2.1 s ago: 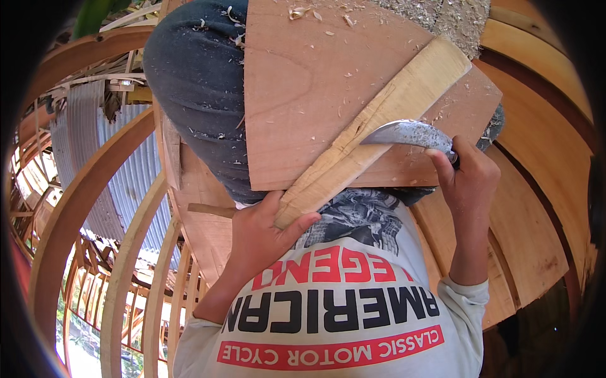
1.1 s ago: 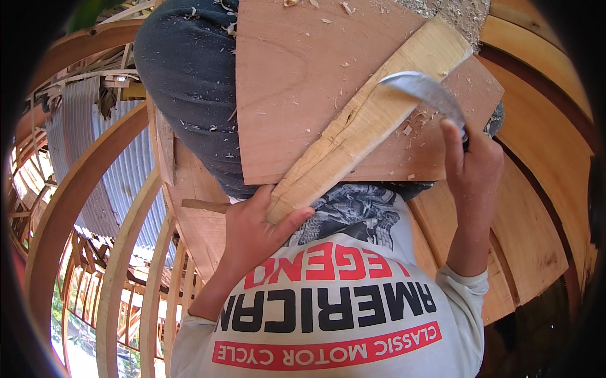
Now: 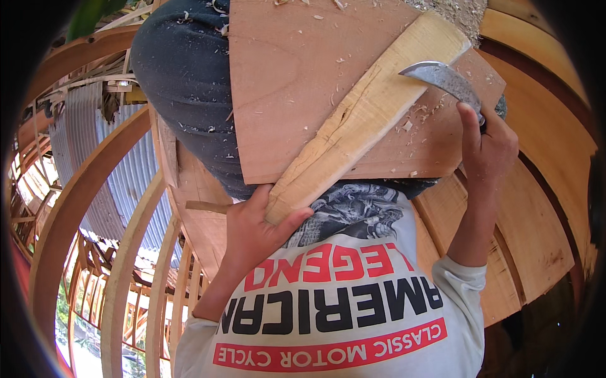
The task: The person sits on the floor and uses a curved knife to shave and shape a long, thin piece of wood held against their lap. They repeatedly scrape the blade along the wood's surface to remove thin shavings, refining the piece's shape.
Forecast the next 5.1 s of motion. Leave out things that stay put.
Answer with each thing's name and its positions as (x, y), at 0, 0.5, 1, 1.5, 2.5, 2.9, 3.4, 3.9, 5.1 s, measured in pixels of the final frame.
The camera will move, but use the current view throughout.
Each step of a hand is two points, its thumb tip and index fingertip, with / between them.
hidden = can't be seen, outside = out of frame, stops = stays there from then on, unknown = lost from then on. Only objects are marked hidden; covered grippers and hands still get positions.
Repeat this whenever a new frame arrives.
long pale piece of wood: (367, 113) (363, 114) (341, 111) (344, 102) (343, 101) (346, 109) (342, 106) (341, 103) (322, 114)
curved knife: (453, 83) (534, 99) (380, 155) (385, 136) (380, 136) (521, 87) (364, 149) (476, 88) (408, 79)
left hand: (311, 211)/(283, 190) (310, 212)/(284, 190) (299, 222)/(284, 201) (307, 219)/(289, 205) (302, 214)/(291, 204) (301, 212)/(292, 204) (312, 220)/(295, 198) (305, 218)/(299, 200) (289, 223)/(279, 214)
right hand: (453, 100)/(473, 116) (529, 116)/(519, 141) (385, 177)/(414, 173) (390, 151)/(428, 143) (378, 153)/(417, 144) (502, 93)/(497, 112) (369, 166)/(411, 152) (472, 104)/(473, 111) (407, 95)/(441, 110)

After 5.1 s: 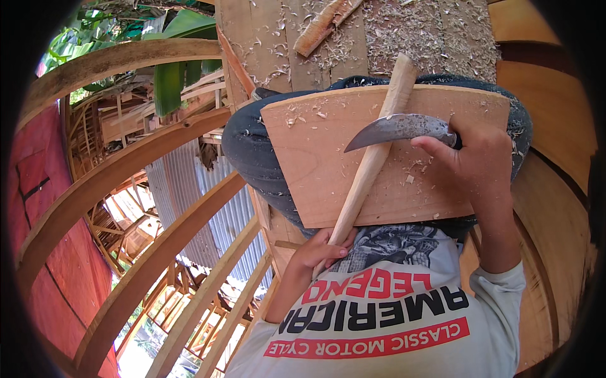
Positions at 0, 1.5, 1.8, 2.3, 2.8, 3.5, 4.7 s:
long pale piece of wood: (369, 167) (372, 168) (377, 169) (378, 170) (382, 161) (371, 165) (378, 165)
curved knife: (415, 128) (390, 126) (460, 65) (422, 121) (426, 100) (389, 137) (426, 104)
left hand: (342, 254)/(341, 249) (339, 245)/(340, 244) (340, 254)/(338, 248) (346, 251)/(342, 245) (350, 240)/(349, 235) (348, 237)/(345, 234) (349, 245)/(342, 239)
right hand: (413, 143)/(456, 145) (409, 138)/(443, 141) (469, 97)/(491, 116) (423, 135)/(458, 134) (426, 112)/(460, 114) (396, 151)/(430, 144) (432, 124)/(457, 127)

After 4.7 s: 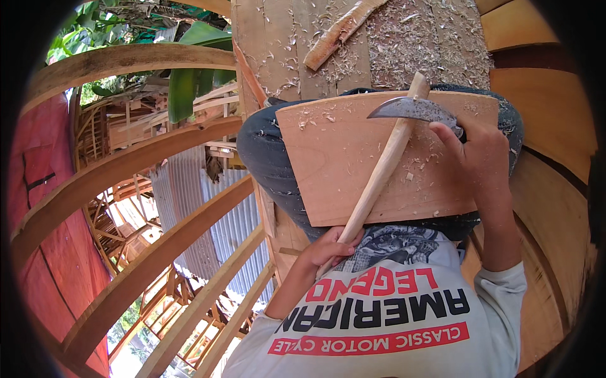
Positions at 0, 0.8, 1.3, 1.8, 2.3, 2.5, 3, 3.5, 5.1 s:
long pale piece of wood: (382, 173) (365, 186) (344, 139) (362, 150) (366, 146) (376, 151) (382, 144) (387, 139) (463, 118)
curved knife: (424, 110) (457, 118) (449, 147) (517, 67) (493, 73) (519, 95) (464, 139) (469, 103) (517, 124)
left hand: (353, 251)/(347, 246) (354, 261)/(348, 253) (338, 238)/(319, 217) (323, 241)/(309, 218) (327, 244)/(318, 218) (336, 247)/(326, 221) (344, 240)/(334, 215) (346, 236)/(336, 209) (425, 224)/(415, 220)
right hand: (430, 127)/(454, 131) (469, 139)/(471, 148) (456, 168)/(453, 166) (521, 87)/(518, 112) (498, 93)/(505, 116) (518, 115)/(514, 130) (471, 160)/(482, 160) (472, 116)/(485, 117) (480, 143)/(479, 157)

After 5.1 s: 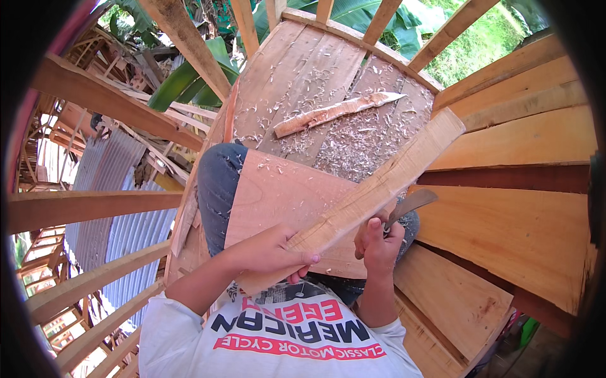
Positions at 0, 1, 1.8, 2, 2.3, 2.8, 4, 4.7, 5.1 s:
long pale piece of wood: (365, 198) (325, 182) (241, 135) (270, 169) (294, 210) (326, 240) (378, 198) (365, 197) (372, 195)
curved knife: (402, 208) (421, 207) (395, 224) (428, 230) (445, 225) (468, 211) (369, 224) (432, 193) (358, 224)
left hand: (319, 259)/(312, 258) (297, 246)/(291, 240) (312, 182)/(324, 171) (327, 211)/(334, 193) (292, 283)/(302, 249) (250, 267)/(252, 266) (318, 259)/(327, 238) (308, 257)/(313, 236) (321, 255)/(325, 233)
right hand: (372, 214)/(369, 225) (407, 202)/(407, 224) (373, 229)/(359, 226) (411, 226)/(395, 230) (430, 223)/(419, 232) (455, 208)/(443, 205) (383, 215)/(388, 227) (412, 197)/(412, 208) (366, 221)/(373, 227)

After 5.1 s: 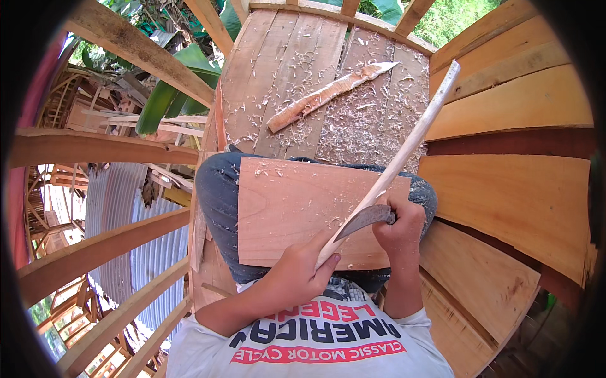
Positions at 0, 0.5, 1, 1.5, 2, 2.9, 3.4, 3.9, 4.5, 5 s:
long pale piece of wood: (383, 183) (379, 200) (388, 187) (392, 220) (373, 183) (377, 197) (366, 208) (349, 200) (345, 213) (335, 206)
curved knife: (373, 215) (442, 190) (385, 220) (469, 170) (377, 222) (388, 219) (460, 192) (350, 213) (382, 202) (418, 169)
left hand: (338, 257)/(339, 233) (326, 270)/(328, 251) (323, 261)/(326, 240) (326, 287)/(330, 266) (313, 258)/(303, 232) (314, 278)/(308, 245) (302, 287)/(299, 263) (303, 287)/(308, 260) (286, 296)/(292, 273) (272, 288)/(275, 259)
right hand: (382, 210)/(390, 215) (427, 189)/(432, 203) (394, 218)/(402, 221) (460, 177)/(461, 199) (377, 221)/(383, 226) (390, 217)/(397, 220) (444, 192)/(445, 206) (358, 219)/(372, 223) (376, 216)/(400, 225) (415, 186)/(428, 208)

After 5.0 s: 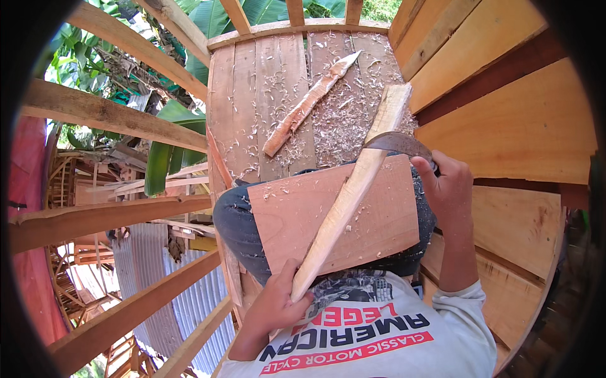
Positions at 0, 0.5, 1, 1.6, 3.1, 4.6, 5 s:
long pale piece of wood: (346, 205) (347, 203) (344, 195) (346, 195) (332, 199) (327, 198) (320, 202)
curved knife: (405, 144) (382, 176) (372, 188) (394, 138) (383, 129) (382, 119) (379, 112)
left hand: (310, 297)/(306, 270) (308, 292)/(300, 266) (306, 289)/(299, 259) (308, 286)/(301, 256) (296, 290)/(293, 262) (297, 291)/(292, 260) (292, 295)/(288, 262)
right hand: (407, 160)/(429, 175) (393, 176)/(417, 184) (381, 192)/(401, 190) (390, 162)/(407, 169) (386, 144)/(400, 152) (390, 140)/(395, 151) (388, 127)/(402, 139)

